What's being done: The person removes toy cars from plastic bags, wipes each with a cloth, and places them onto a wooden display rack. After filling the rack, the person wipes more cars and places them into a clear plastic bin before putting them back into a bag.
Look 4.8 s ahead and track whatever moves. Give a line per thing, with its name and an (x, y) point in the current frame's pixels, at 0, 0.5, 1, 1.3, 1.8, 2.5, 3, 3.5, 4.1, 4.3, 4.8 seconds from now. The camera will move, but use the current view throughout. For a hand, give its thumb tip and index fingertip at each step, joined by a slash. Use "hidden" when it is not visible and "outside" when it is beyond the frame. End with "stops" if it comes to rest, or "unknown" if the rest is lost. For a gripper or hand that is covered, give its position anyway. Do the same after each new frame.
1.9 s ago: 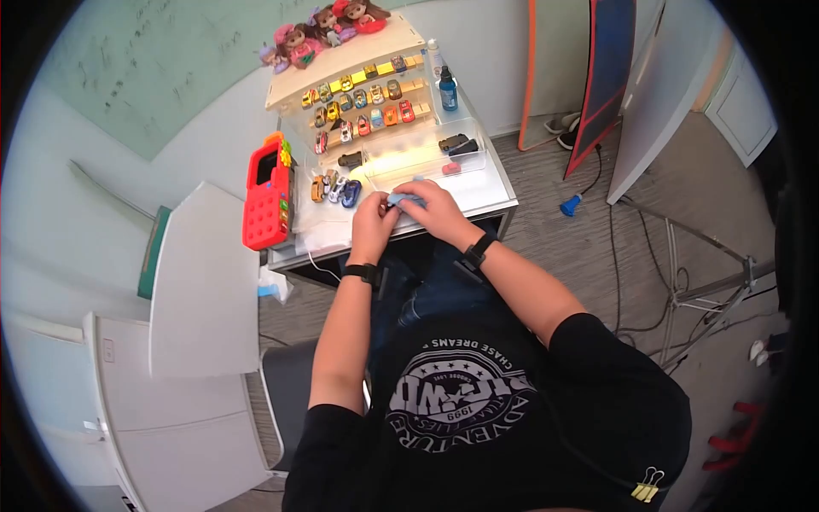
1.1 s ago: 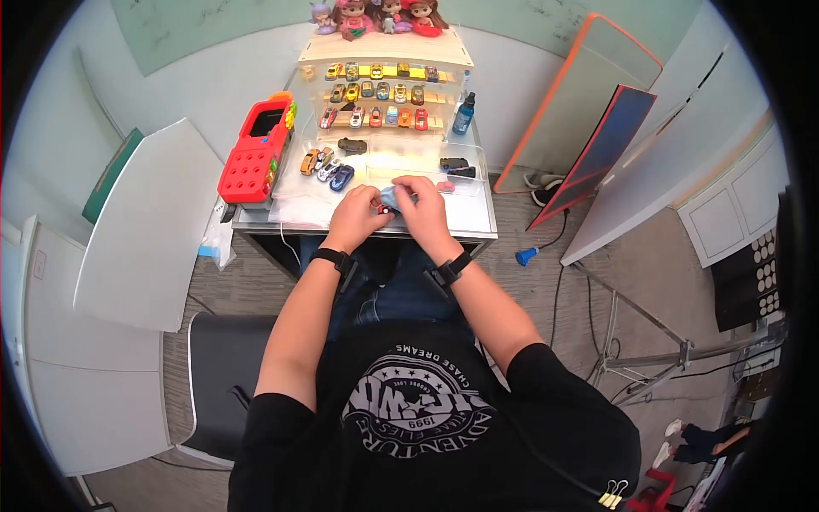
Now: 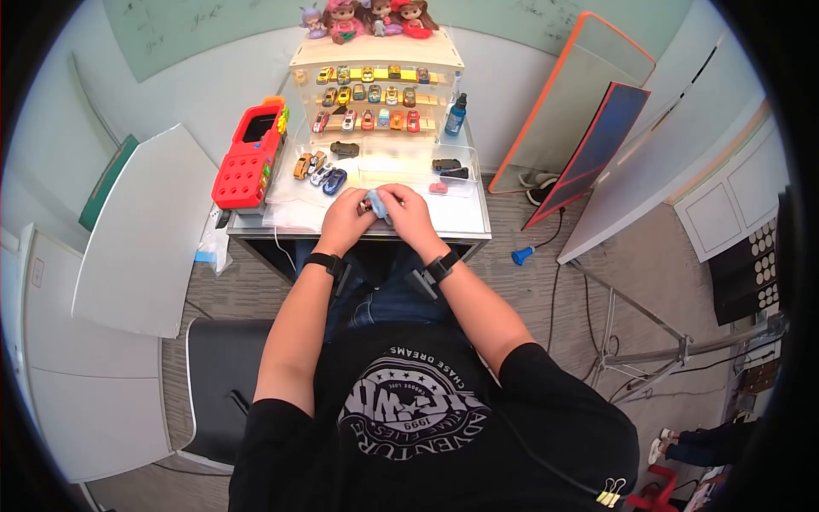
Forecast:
light blue cloth: (377, 204) (387, 214) (384, 205) (382, 206) (397, 196) (389, 203) (408, 199) (449, 203) (462, 198) (458, 201) (403, 211)
red toy car with white roof: (366, 204) (374, 202) (364, 204) (370, 203) (381, 201) (372, 204) (386, 207) (393, 211) (439, 211) (418, 210) (391, 212)
left hand: (376, 211)/(370, 199) (378, 212)/(373, 199) (378, 206)/(374, 192) (372, 195)/(371, 193) (374, 197)/(373, 208) (377, 214)/(372, 199) (378, 217)/(373, 204) (383, 218)/(381, 204) (431, 220)/(430, 198) (407, 227)/(401, 198) (396, 221)/(398, 206)
right hand: (379, 197)/(376, 191) (394, 208)/(393, 198) (382, 214)/(385, 197) (384, 213)/(387, 198) (397, 200)/(393, 189) (393, 208)/(390, 193) (409, 204)/(406, 198) (452, 205)/(447, 199) (463, 198)/(461, 194) (459, 200)/(458, 195) (411, 215)/(406, 202)

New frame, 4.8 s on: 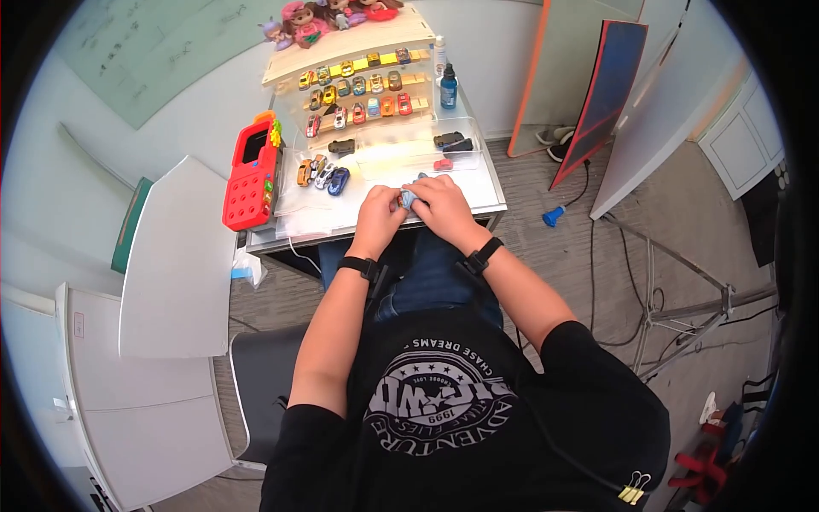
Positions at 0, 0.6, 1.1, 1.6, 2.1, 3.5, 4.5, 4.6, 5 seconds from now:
light blue cloth: (408, 198) (432, 189) (436, 186) (435, 187) hidden (412, 190) (411, 192) (415, 192) (396, 195)
red toy car with white roof: (398, 201) (413, 196) (304, 171) (317, 168) stops
red toy car with black underside: (448, 140) (448, 140) (448, 140) (448, 140) (456, 140) (399, 198) hidden hidden hidden
left hand: (405, 209)/(403, 194) (406, 204)/(401, 191) (313, 171)/(300, 170) (390, 146)/(385, 134) (479, 159)/(460, 161) (399, 206)/(395, 195) (394, 206)/(394, 198) (396, 207)/(395, 199) (387, 205)/(388, 193)
right hand: (417, 201)/(410, 188) (439, 197)/(431, 185) (442, 196)/(436, 186) (439, 198)/(434, 185) (440, 198)/(436, 187) (424, 201)/(410, 191) (423, 200)/(410, 190) (427, 199)/(416, 189) (407, 202)/(404, 191)

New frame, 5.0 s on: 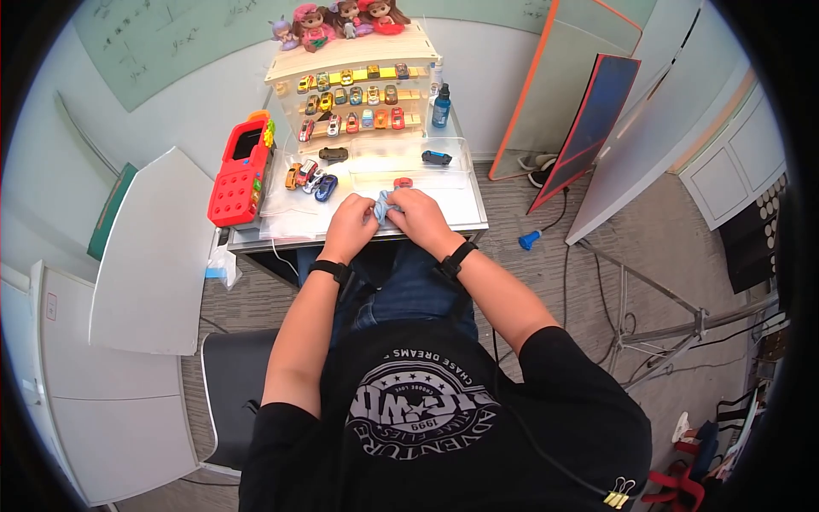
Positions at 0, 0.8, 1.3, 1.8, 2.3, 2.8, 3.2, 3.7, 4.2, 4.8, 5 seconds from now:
left hand: (373, 215)/(374, 204) (361, 197)/(360, 188) (372, 212)/(371, 200) (375, 211)/(374, 195) (379, 211)/(375, 196) (378, 211)/(375, 195) (379, 211)/(376, 197) (378, 210)/(374, 195) (377, 206)/(375, 197) (371, 206)/(372, 191) (372, 204)/(368, 186)

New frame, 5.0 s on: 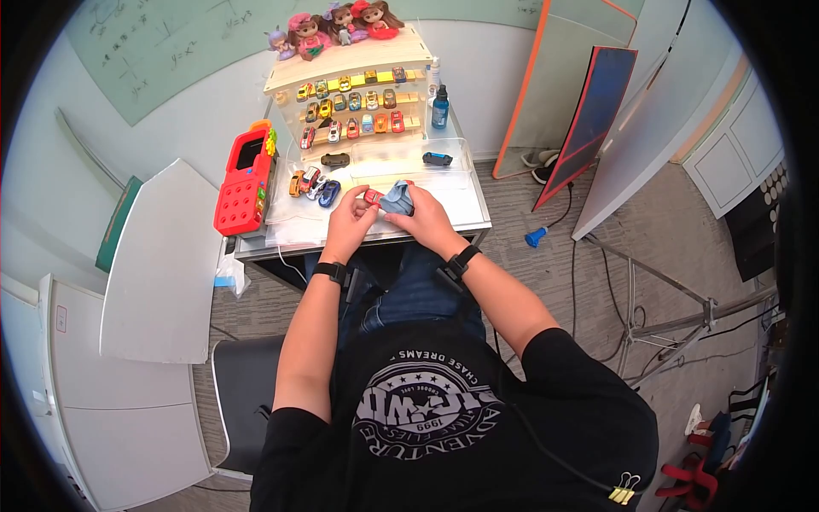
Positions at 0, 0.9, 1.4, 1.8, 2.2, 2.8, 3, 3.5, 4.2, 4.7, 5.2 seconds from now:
light blue cloth: (397, 198) (390, 211) (392, 199) (403, 196) (402, 203) (400, 203) (399, 202) (401, 204) (403, 203) (387, 209) (388, 212)
red toy car with black underside: (374, 196) (370, 198) (382, 214) (384, 214) (349, 195) hidden hidden hidden hidden (331, 189) (331, 189)
small pinkish-red toy car: (405, 185) (405, 185) (405, 185) (405, 185) (405, 185) (405, 185) (405, 185) hidden hidden hidden (373, 215)
left hand: (375, 208)/(370, 190) (378, 211)/(368, 182) (389, 223)/(384, 214) (392, 225)/(383, 209) (350, 205)/(343, 193) (327, 186)/(316, 172) (379, 178)/(378, 166) (428, 170)/(410, 180) (428, 184)/(419, 180) (386, 219)/(379, 208) (379, 222)/(374, 210)
right hand: (387, 217)/(406, 201) (394, 221)/(400, 211) (393, 207)/(392, 197) (393, 203)/(396, 191) (396, 202)/(397, 194) (397, 207)/(406, 208) (397, 208)/(406, 210) (400, 211)/(399, 205) (398, 209)/(400, 204) (394, 214)/(388, 196) (389, 220)/(391, 205)

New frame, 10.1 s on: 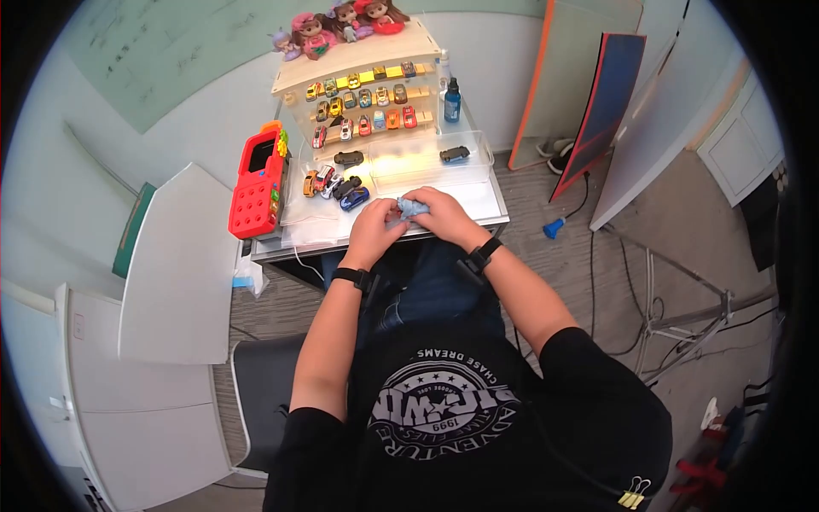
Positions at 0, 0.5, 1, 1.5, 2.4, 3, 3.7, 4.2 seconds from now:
bright blue toy car with black underside: (454, 154) (454, 154) (454, 154) (462, 152) (394, 204) (398, 207) (395, 204) (399, 201)
left hand: (406, 224)/(397, 209) (375, 216)/(370, 207) (395, 162)/(395, 148) (481, 159)/(458, 158) (397, 212)/(388, 202) (403, 216)/(396, 197) (398, 215)/(392, 194) (396, 214)/(394, 196)
right hand: (413, 216)/(406, 198) (423, 207)/(414, 190) (420, 211)/(412, 197) (417, 211)/(416, 202) (423, 203)/(420, 184) (407, 208)/(408, 197) (413, 214)/(400, 201) (420, 200)/(418, 190)

